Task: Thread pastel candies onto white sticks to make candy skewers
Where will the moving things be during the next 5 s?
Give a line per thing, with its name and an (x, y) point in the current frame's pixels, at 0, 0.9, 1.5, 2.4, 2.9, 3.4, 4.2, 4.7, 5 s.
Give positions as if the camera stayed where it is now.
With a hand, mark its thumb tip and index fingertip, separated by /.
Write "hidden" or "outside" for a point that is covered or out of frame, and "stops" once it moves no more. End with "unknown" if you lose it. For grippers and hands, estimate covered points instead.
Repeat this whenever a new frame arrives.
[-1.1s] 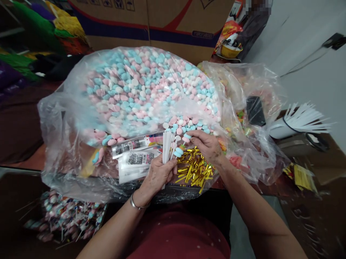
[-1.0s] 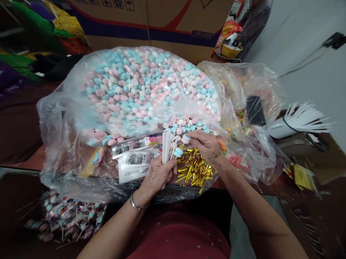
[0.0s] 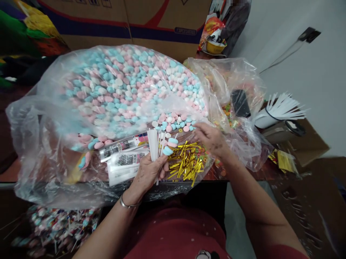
bundle of white sticks: (155, 144) (152, 144) (152, 145) (162, 146) (160, 146) (156, 145) (137, 146) stops
blue and pink candy skewer: (170, 147) (169, 147) (169, 147) (176, 150) (174, 149) (170, 150) (156, 142) stops
yellow gummy ring: hidden hidden hidden (188, 136) (181, 140) (172, 137) (157, 132) stops
left hand: (169, 155)/(165, 164) (168, 158)/(164, 166) (167, 157)/(163, 167) (171, 159)/(167, 169) (171, 158)/(166, 166) (169, 155)/(164, 165) (157, 152)/(157, 159) stops
right hand: (193, 133)/(188, 130) (203, 145)/(202, 149) (197, 147)/(197, 153) (186, 140)/(186, 135) (186, 141)/(178, 138) (179, 148)/(169, 141) (174, 134)/(171, 133) (172, 134)/(169, 135) (180, 134)/(179, 134)

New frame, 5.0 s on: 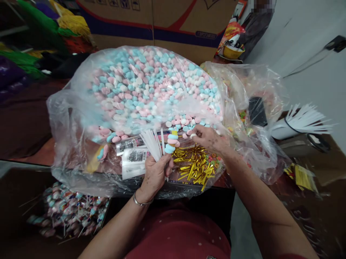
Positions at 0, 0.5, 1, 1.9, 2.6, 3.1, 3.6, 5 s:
bundle of white sticks: (154, 145) (154, 145) (155, 145) (168, 144) (169, 144) (169, 144) (169, 144) (164, 144)
blue and pink candy skewer: (172, 142) (172, 143) (173, 143) (184, 145) (185, 145) (185, 145) (183, 144) (181, 142)
yellow gummy ring: (175, 133) (175, 133) (176, 133) (188, 140) (189, 139) (189, 139) (186, 139) (183, 138)
white and pink marshmallow pair: hidden hidden hidden (193, 132) (194, 132) (193, 132) (189, 135) (185, 133)
right hand: (193, 136)/(191, 137) (191, 135)/(188, 137) (191, 138)/(188, 134) (191, 137)/(193, 132) (194, 132)/(194, 130) (193, 133)/(193, 131) (192, 136)/(188, 133) (184, 143)/(189, 126)

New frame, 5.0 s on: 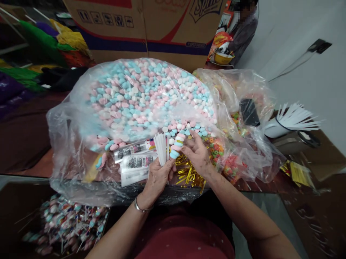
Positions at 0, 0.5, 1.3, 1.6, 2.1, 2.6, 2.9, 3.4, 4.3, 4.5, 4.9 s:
blue and pink candy skewer: (177, 146) (182, 144) (273, 130) (261, 140) (253, 147) stops
yellow gummy ring: (179, 142) (184, 140) (270, 130) hidden hidden hidden hidden hidden hidden hidden hidden
white and pink marshmallow pair: (181, 137) (186, 136) (267, 124) (256, 135) (251, 141) stops
left hand: (175, 158)/(173, 168) (176, 161)/(173, 174) (182, 165)/(177, 164) (179, 161)/(178, 162) (175, 158)/(176, 165) (176, 159)/(177, 169) (177, 159)/(177, 167) (178, 159)/(174, 169) (173, 158)/(172, 159) stops
right hand: (180, 147)/(185, 130) (183, 145)/(185, 130) (265, 138)/(269, 117) (265, 146)/(265, 136) (199, 139)/(196, 142) (199, 143)/(198, 148) (175, 150)/(177, 155) (174, 149)/(177, 155) (177, 137)/(174, 138) (179, 140)/(176, 142) (180, 142)/(178, 143)

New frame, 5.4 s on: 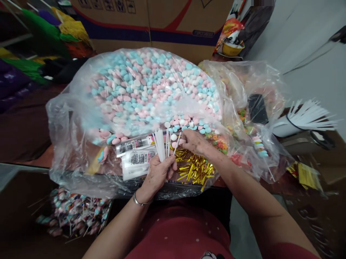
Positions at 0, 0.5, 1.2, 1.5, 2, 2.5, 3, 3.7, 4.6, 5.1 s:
bundle of white sticks: (161, 145) (171, 144) (170, 144) (170, 144) (168, 145) (167, 145) (171, 146) (175, 146) (155, 144) (153, 144)
pink and white candy skewer: (177, 143) (185, 144) (183, 145) (182, 145) (178, 147) (179, 148) (182, 150) (185, 150) (169, 144) (167, 144)
red gummy candy: hidden hidden hidden hidden hidden hidden hidden (195, 136) (170, 139) (168, 138)
left hand: (175, 155)/(174, 156) (179, 156)/(178, 160) (178, 156)/(178, 158) (178, 156)/(178, 158) (179, 157)/(175, 160) (179, 157)/(175, 163) (180, 158)/(177, 166) (180, 158)/(179, 165) (172, 153)/(171, 162) (171, 152)/(168, 158)
right hand: (181, 144)/(183, 142) (189, 135)/(190, 131) (192, 135)/(186, 132) (190, 137)/(184, 133) (180, 147)/(175, 144) (226, 145)/(218, 147) (208, 141)/(204, 140) (195, 139)/(193, 135) (185, 132)/(180, 133) (176, 140)/(173, 140)

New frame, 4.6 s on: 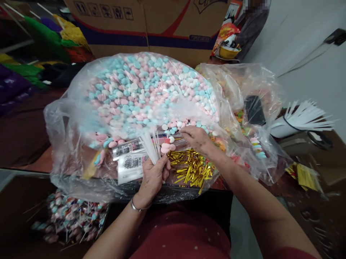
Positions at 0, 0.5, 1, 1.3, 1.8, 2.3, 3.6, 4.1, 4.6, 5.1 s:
bundle of white sticks: (151, 147) (150, 147) (151, 147) (162, 146) (166, 146) (166, 145) (161, 146) stops
pink and white candy skewer: (165, 146) (164, 146) (165, 146) (174, 148) (177, 148) (177, 146) (174, 149) stops
red gummy candy: (167, 141) (165, 140) (166, 140) (176, 144) (178, 144) (178, 144) (174, 149) stops
right hand: (182, 134)/(177, 135) (173, 142)/(170, 142) (171, 149)/(169, 149) (182, 132)/(182, 130) (183, 133)/(181, 128) (180, 138)/(176, 132) (216, 151)/(214, 153) (211, 149)/(211, 152) (210, 141)/(208, 143) (212, 140)/(212, 144)

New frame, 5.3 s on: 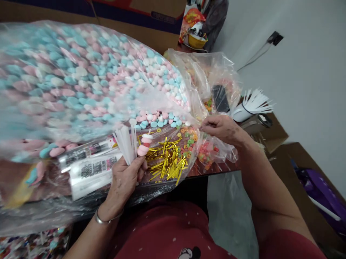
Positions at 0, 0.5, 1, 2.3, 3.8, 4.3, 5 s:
bundle of white sticks: (127, 143) (127, 144) (127, 143) (127, 144) (128, 144) (128, 144) (140, 145)
pink and white candy skewer: (145, 145) (145, 144) (145, 144) (145, 144) (146, 144) (146, 144) (154, 146)
red gummy candy: (145, 145) (145, 144) (145, 144) (146, 144) (146, 144) (146, 144) (155, 146)
right hand: (201, 128)/(203, 132) (221, 144)/(221, 148) (188, 146)/(187, 149) (193, 143)/(192, 146) (188, 135)/(187, 137) (185, 137)/(184, 139) (161, 135)/(159, 129)

